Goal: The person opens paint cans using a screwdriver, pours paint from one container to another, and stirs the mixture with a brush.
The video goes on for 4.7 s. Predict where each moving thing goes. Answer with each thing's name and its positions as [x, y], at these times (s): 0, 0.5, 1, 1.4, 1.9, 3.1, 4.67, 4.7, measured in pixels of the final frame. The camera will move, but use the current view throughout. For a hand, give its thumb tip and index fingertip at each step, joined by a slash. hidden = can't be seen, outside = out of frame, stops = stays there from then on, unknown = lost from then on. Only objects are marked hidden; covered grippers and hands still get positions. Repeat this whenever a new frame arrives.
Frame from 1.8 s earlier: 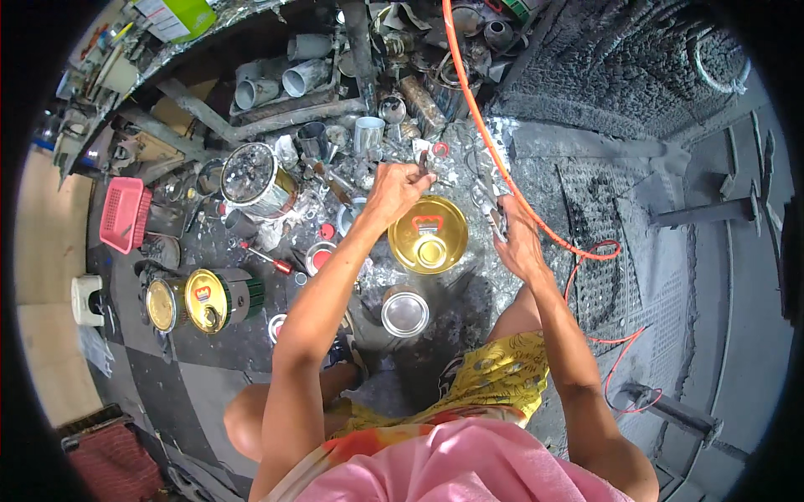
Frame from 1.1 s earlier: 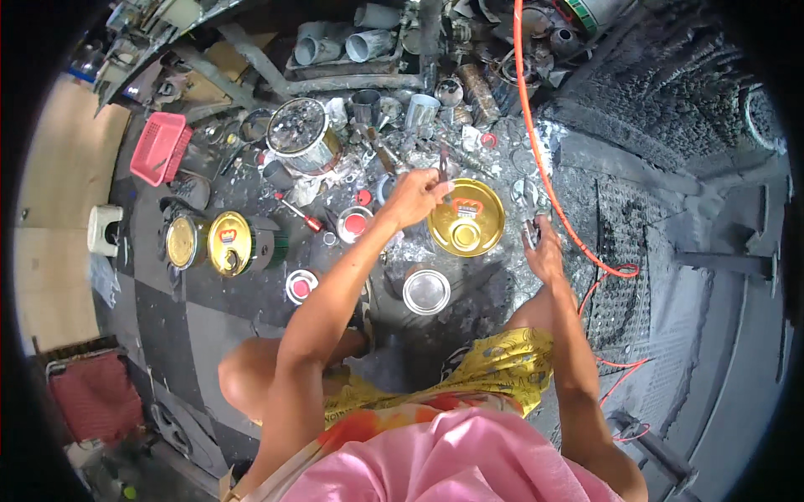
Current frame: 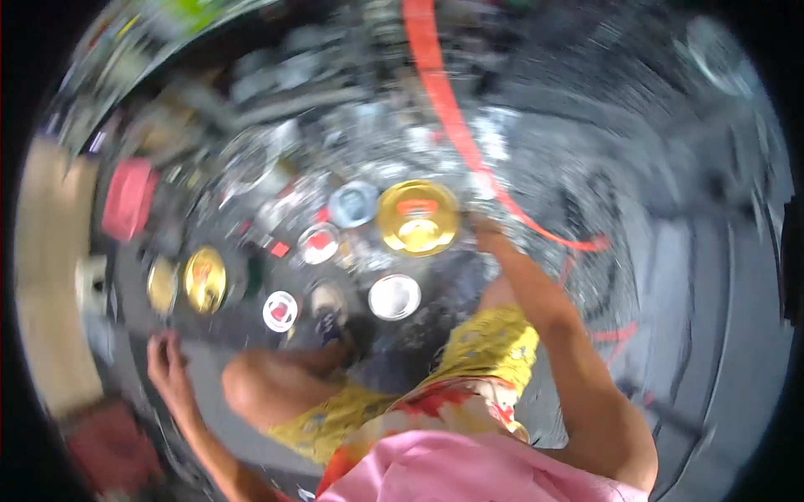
small dark metal prying tool: [327, 215] [445, 265] [414, 267] [418, 259] [434, 261] hidden [371, 118] [373, 121]
silver metal spray gun: [496, 227] [526, 244] [526, 244] [526, 244] [526, 244] hidden hidden hidden
pink rag: hidden outside outside outside [583, 490] [609, 305] [445, 206] [442, 206]
bunch of yellow and grey rags: hidden outside outside outside [593, 472] [608, 430] hidden hidden
left hand: [182, 322]/[185, 321] [440, 266]/[452, 264] [412, 272]/[418, 267] [420, 264]/[428, 260] [435, 265]/[442, 262] [594, 225]/[593, 213] [371, 147]/[376, 124] [391, 157]/[393, 135]
right hand: [494, 241]/[487, 215] [607, 416]/[609, 417] outside outside [603, 472]/[599, 481] [586, 463]/[593, 463] [476, 280]/[498, 244] [470, 273]/[493, 241]

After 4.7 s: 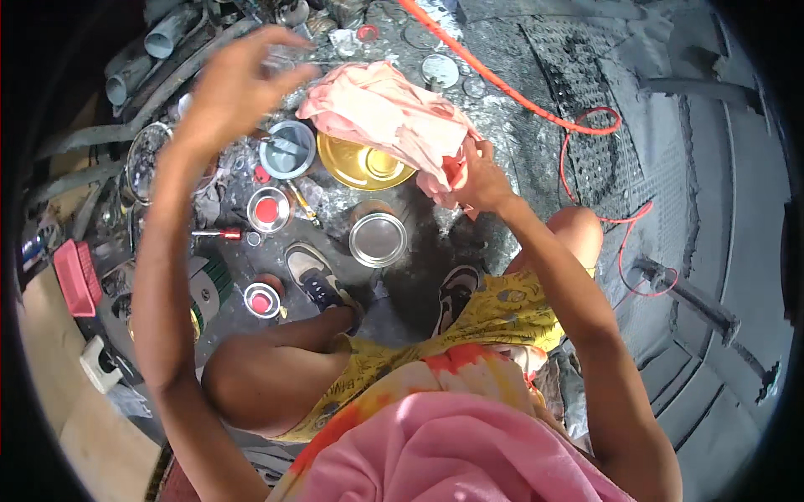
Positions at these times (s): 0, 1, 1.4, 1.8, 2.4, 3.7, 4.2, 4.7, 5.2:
small dark metal prying tool: [261, 51] [362, 115] [350, 116] [341, 111] [361, 149] [335, 116] [368, 151] [377, 161] [395, 170]
silver metal spray gun: hidden hidden hidden hidden [474, 171] [469, 155] [399, 128] [411, 129] [435, 169]
pink rag: [392, 119] [405, 99] [363, 58] [375, 80] [373, 125] stops
left hand: [301, 83]/[295, 56] [362, 121]/[333, 98] [352, 119]/[331, 100] [351, 114]/[329, 96] [376, 155]/[368, 163] [347, 128]/[329, 139] [376, 155]/[366, 155] [387, 171]/[374, 158] [397, 183]/[397, 161]
right hand: [451, 186]/[468, 139] [517, 82]/[519, 70] [395, 3]/outside [445, 112]/[435, 80] [482, 191]/[493, 172] [473, 195]/[487, 151] [397, 129]/[403, 125] [411, 152]/[417, 144] [468, 212]/[473, 167]

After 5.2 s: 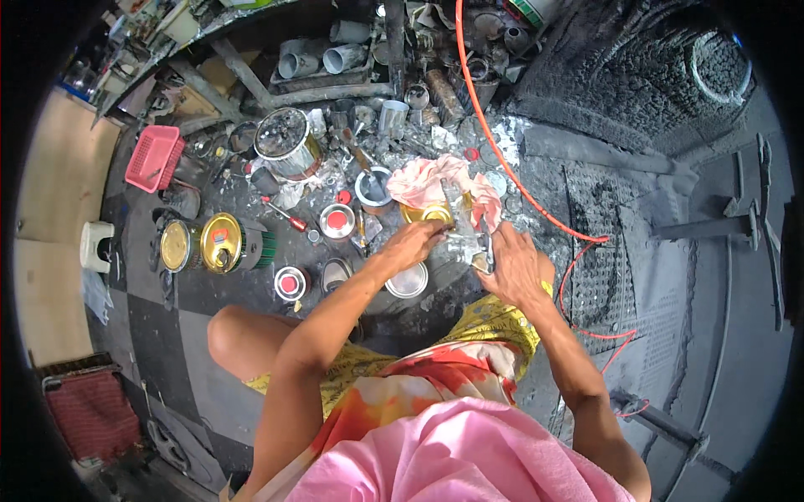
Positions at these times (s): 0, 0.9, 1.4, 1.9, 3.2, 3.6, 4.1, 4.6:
small dark metal prying tool: [443, 230] [440, 224] [436, 227] [430, 225] [432, 207] [431, 214] [436, 218] [437, 219]
silver metal spray gun: [470, 232] [478, 224] [493, 241] [484, 246] [484, 242] [482, 243] [482, 241] [479, 205]
left hand: [442, 238]/[447, 225] [429, 237]/[437, 222] [444, 228]/[438, 220] [439, 227]/[428, 223] [445, 213]/[434, 212] [440, 217]/[437, 210] [445, 218]/[441, 214] [445, 221]/[441, 215]
right hand: [481, 267]/[494, 237] [471, 261]/[492, 226] [491, 265]/[508, 244] [485, 268]/[502, 254] [480, 270]/[496, 253] [479, 271]/[493, 256] [480, 268]/[494, 254] [482, 242]/[500, 204]

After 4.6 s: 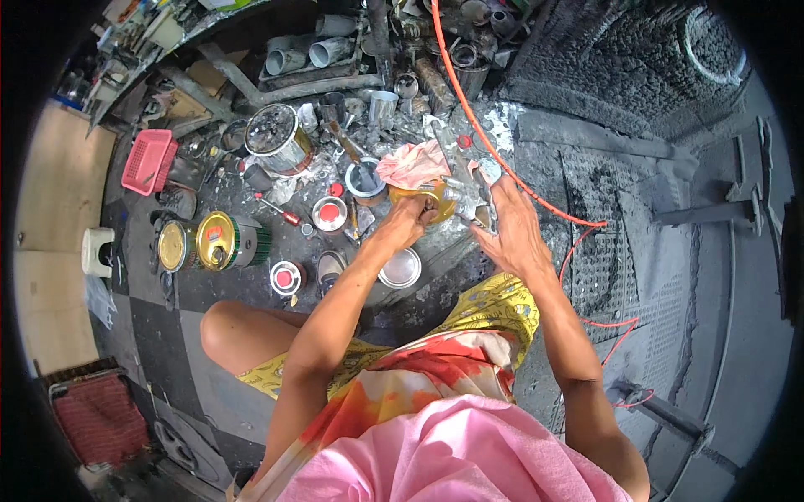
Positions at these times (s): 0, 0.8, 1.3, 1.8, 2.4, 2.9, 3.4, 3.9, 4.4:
small dark metal prying tool: [427, 207] [432, 211] [417, 203] [404, 197] [370, 180] [410, 204] [426, 208] [421, 201] [440, 225]
silver metal spray gun: [467, 191] [463, 191] [442, 214] [472, 193] [449, 150] [537, 183] [527, 207] hidden hidden
pink rag: [417, 164] [417, 164] [417, 164] [417, 164] [420, 166] [488, 182] [500, 191] stops
left hand: [435, 209]/[431, 203] [429, 216]/[430, 206] [427, 214]/[431, 204] [418, 194]/[419, 195] [388, 177]/[388, 175] [422, 203]/[417, 204] [435, 210]/[428, 205] [434, 213]/[428, 203] [406, 205]/[396, 187]
right hand: [471, 228]/[489, 188] [473, 238]/[485, 185] [455, 239]/[473, 203] [467, 215]/[480, 187] [449, 165]/[457, 157] [525, 183]/[536, 189] [517, 208]/[538, 206] [442, 205]/[432, 191] [459, 226]/[462, 227]

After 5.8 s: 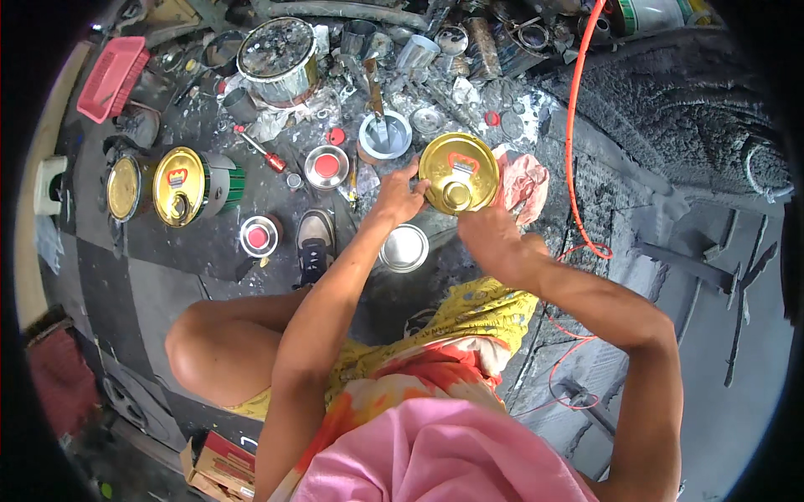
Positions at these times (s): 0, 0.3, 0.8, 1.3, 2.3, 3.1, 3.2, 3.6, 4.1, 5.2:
small dark metal prying tool: [462, 216] [468, 216] [474, 230] [470, 226] [473, 225] [488, 136] [485, 135] [481, 128] [469, 130] [487, 139]
right hand: [476, 241]/[478, 238] [482, 236]/[483, 231] [470, 228]/[476, 231] [477, 223]/[487, 227] [478, 232]/[482, 221] [495, 139]/[495, 133] [491, 134]/[493, 131] [487, 127]/[492, 128] [476, 130]/[478, 132] [507, 138]/[498, 127]

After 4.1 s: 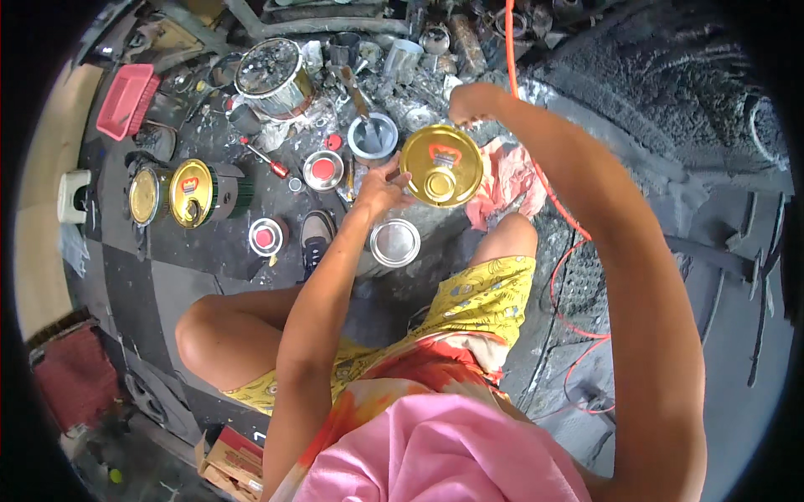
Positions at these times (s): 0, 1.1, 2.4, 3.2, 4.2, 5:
small dark metal prying tool: [459, 124] [476, 131] [446, 278] [507, 190] [375, 244] [352, 218]
small can with silver lid: [394, 242] [394, 242] [407, 244] [383, 210] [296, 224] [252, 190]
left hand: [413, 174]/[405, 152] [416, 170]/[406, 147] [384, 267]/[416, 220] [371, 232]/[392, 181] [293, 252]/[296, 197] [324, 188]/[330, 150]
right hand: [465, 124]/[468, 126] [496, 128]/[486, 119] [442, 280]/[449, 265] [506, 192]/[513, 183] [379, 245]/[385, 239] [352, 221]/[354, 209]

